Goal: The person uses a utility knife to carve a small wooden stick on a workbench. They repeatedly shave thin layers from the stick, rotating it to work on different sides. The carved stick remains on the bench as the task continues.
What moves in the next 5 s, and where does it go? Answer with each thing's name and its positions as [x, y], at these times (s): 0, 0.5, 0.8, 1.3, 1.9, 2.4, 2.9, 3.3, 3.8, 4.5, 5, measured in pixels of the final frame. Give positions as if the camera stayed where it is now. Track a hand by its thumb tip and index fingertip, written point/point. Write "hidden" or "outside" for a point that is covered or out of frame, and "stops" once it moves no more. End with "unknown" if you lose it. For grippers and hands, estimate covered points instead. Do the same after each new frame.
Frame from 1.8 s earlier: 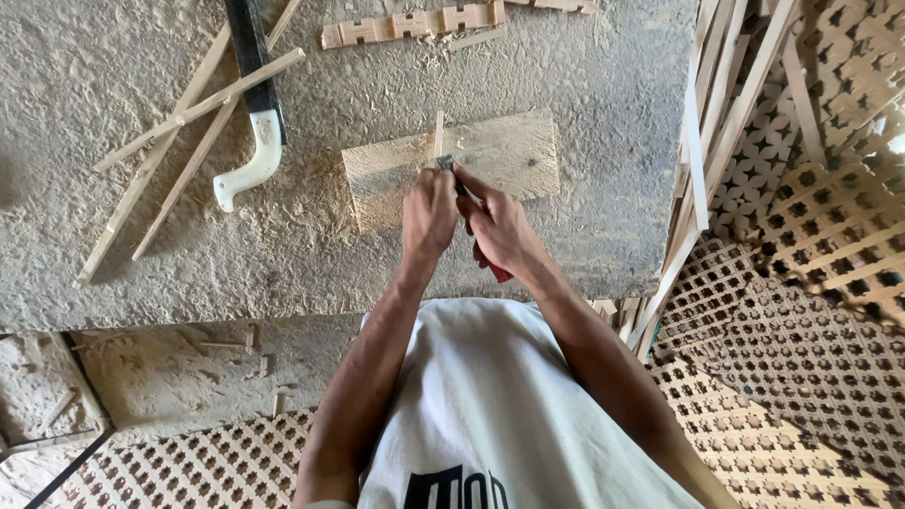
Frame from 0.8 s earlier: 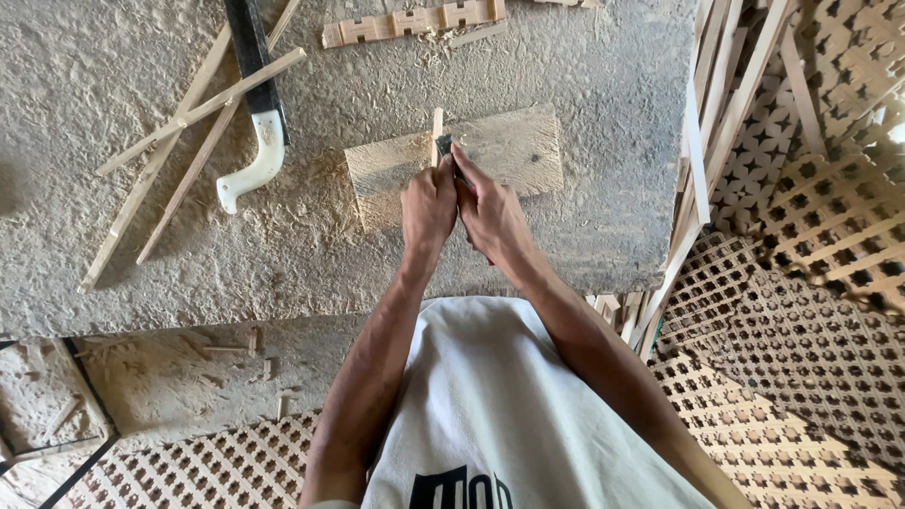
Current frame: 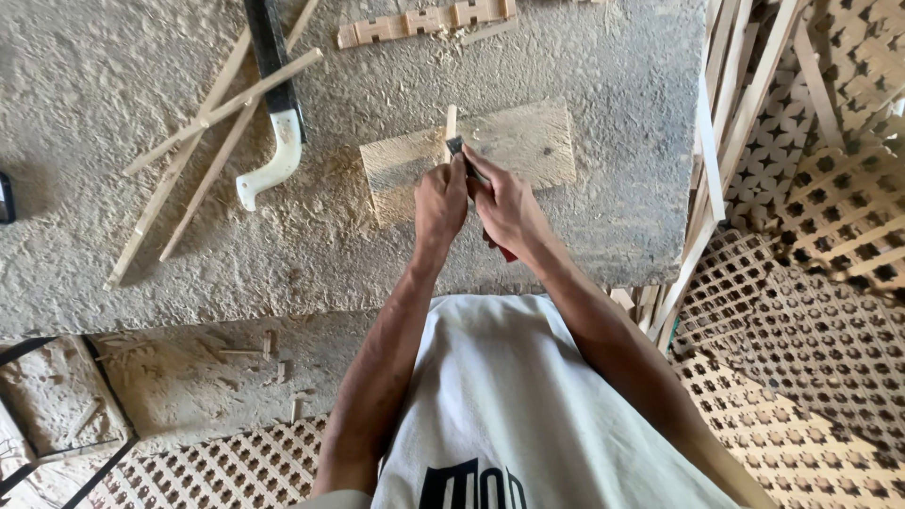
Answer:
red-handled utility knife: [481, 199] [479, 190] [478, 176] [487, 200] [484, 203] [484, 194] [482, 184] [482, 200] [481, 194] [480, 207] [478, 193]
left hand: [459, 161]/[469, 190] [457, 149]/[466, 193] [448, 143]/[466, 189] [451, 155]/[466, 181] [457, 164]/[465, 194] [460, 155]/[468, 194] [446, 158]/[467, 188] [451, 164]/[464, 196] [453, 154]/[471, 197] [450, 159]/[438, 194] [452, 156]/[463, 196]
right hand: [473, 178]/[465, 146] [470, 172]/[463, 141] [469, 161]/[461, 125] [478, 180]/[466, 150] [477, 182]/[468, 151] [475, 179]/[469, 146] [471, 163]/[464, 132] [474, 184]/[465, 149] [471, 180]/[466, 145] [469, 191]/[461, 159] [467, 180]/[462, 144]

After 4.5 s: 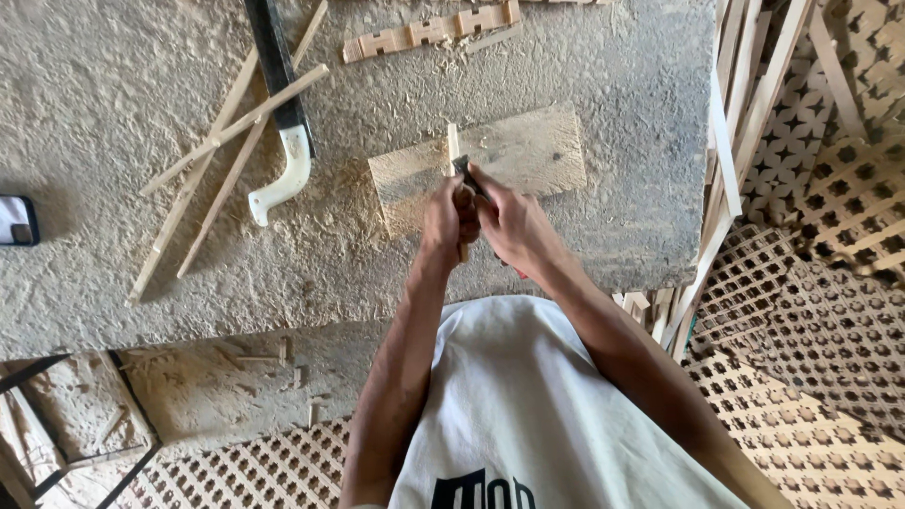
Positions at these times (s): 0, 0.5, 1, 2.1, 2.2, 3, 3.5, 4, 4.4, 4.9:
red-handled utility knife: [492, 218] [490, 204] [485, 186] [492, 200] [491, 200] [488, 206] [483, 189] [489, 207] [488, 211] [489, 203]
left hand: [460, 170]/[450, 206] [462, 167]/[474, 206] [449, 162]/[464, 200] [466, 161]/[479, 207] [467, 160]/[476, 208] [464, 171]/[469, 213] [458, 160]/[462, 208] [453, 166]/[471, 187] [455, 164]/[473, 187] [466, 169]/[478, 203]
right hand: [480, 202]/[472, 170] [478, 192]/[472, 155] [472, 174]/[463, 139] [479, 183]/[475, 150] [477, 183]/[474, 150] [476, 190]/[468, 156] [470, 171]/[463, 138] [477, 188]/[470, 157] [478, 187]/[468, 163] [481, 187]/[475, 157]

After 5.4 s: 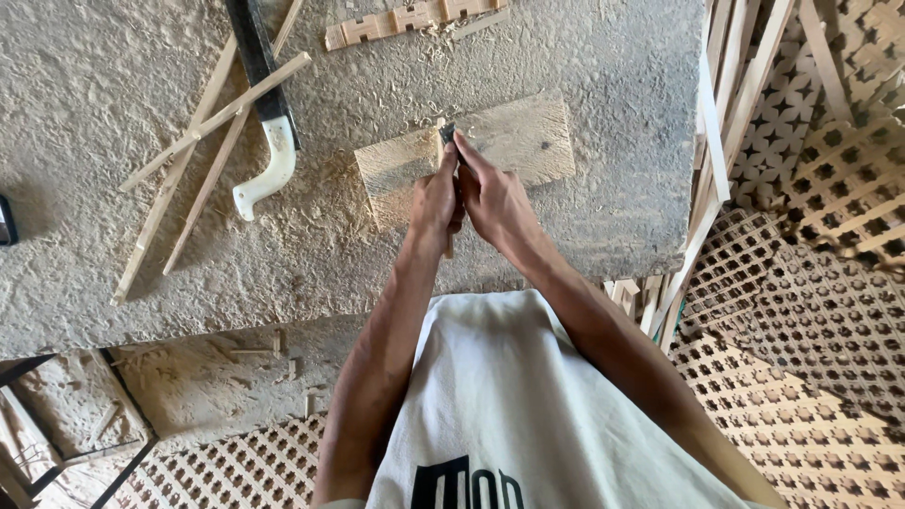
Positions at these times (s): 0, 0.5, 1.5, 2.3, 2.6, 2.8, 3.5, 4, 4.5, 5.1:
left hand: [448, 148]/[465, 194] [445, 152]/[436, 190] [448, 142]/[459, 188] [453, 153]/[462, 197] [454, 149]/[462, 197] [450, 148]/[461, 195] [449, 153]/[433, 192] [452, 147]/[456, 193] [442, 149]/[439, 194] [452, 153]/[451, 194]

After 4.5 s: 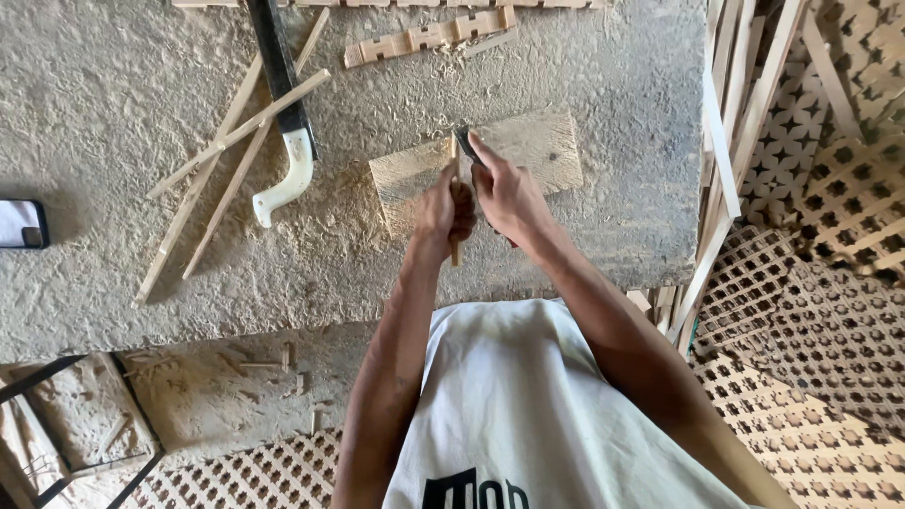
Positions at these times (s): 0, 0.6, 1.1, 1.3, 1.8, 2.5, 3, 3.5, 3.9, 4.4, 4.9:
red-handled utility knife: [489, 187] [487, 203] [487, 193] [485, 194] [486, 200] [485, 189] [486, 195] [485, 204] [485, 192] [490, 206] [487, 195]
left hand: [454, 158]/[450, 201] [463, 162]/[462, 202] [464, 163]/[468, 208] [464, 161]/[470, 209] [442, 155]/[442, 198] [458, 155]/[469, 199] [457, 152]/[466, 195] [463, 164]/[472, 205] [459, 159]/[475, 197] [465, 165]/[476, 207] [462, 166]/[477, 209]
right hand: [478, 171]/[471, 138] [476, 186]/[469, 155] [477, 176]/[470, 142] [474, 177]/[468, 143] [473, 180]/[468, 155] [474, 173]/[470, 141] [476, 179]/[470, 150] [474, 190]/[469, 156] [476, 178]/[469, 142] [480, 193]/[474, 158] [475, 178]/[468, 144]

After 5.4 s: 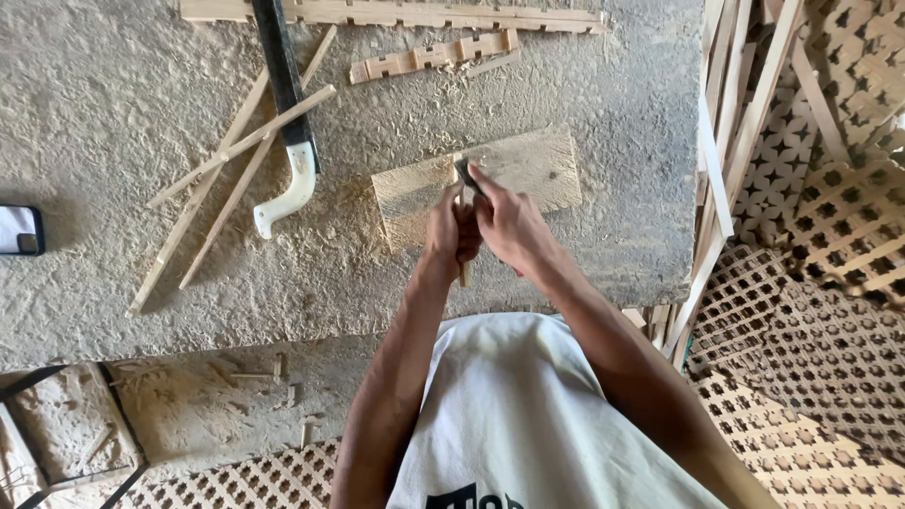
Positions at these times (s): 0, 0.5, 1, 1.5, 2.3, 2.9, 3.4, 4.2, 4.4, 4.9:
small pale wooden stick: [461, 218] [460, 216] [462, 217] [465, 216] [462, 215] [462, 216] [458, 205] [458, 192] stops
red-handled utility knife: [491, 218] [485, 210] [488, 214] [488, 212] [485, 209] [487, 207] [511, 232] [489, 228] [487, 225] [486, 217]
left hand: [461, 176]/[459, 220] [462, 178]/[467, 222] [464, 173]/[470, 219] [461, 176]/[485, 222] [459, 174]/[478, 217] [451, 174]/[461, 217] [455, 182]/[478, 205] [462, 175]/[466, 203] stops
right hand: [478, 201]/[471, 170] [472, 193]/[467, 162] [475, 195]/[471, 163] [475, 190]/[469, 162] [473, 188]/[468, 162] [477, 191]/[467, 162] [497, 219]/[496, 186] [477, 206]/[470, 179] [473, 205]/[467, 175] [478, 201]/[473, 170]

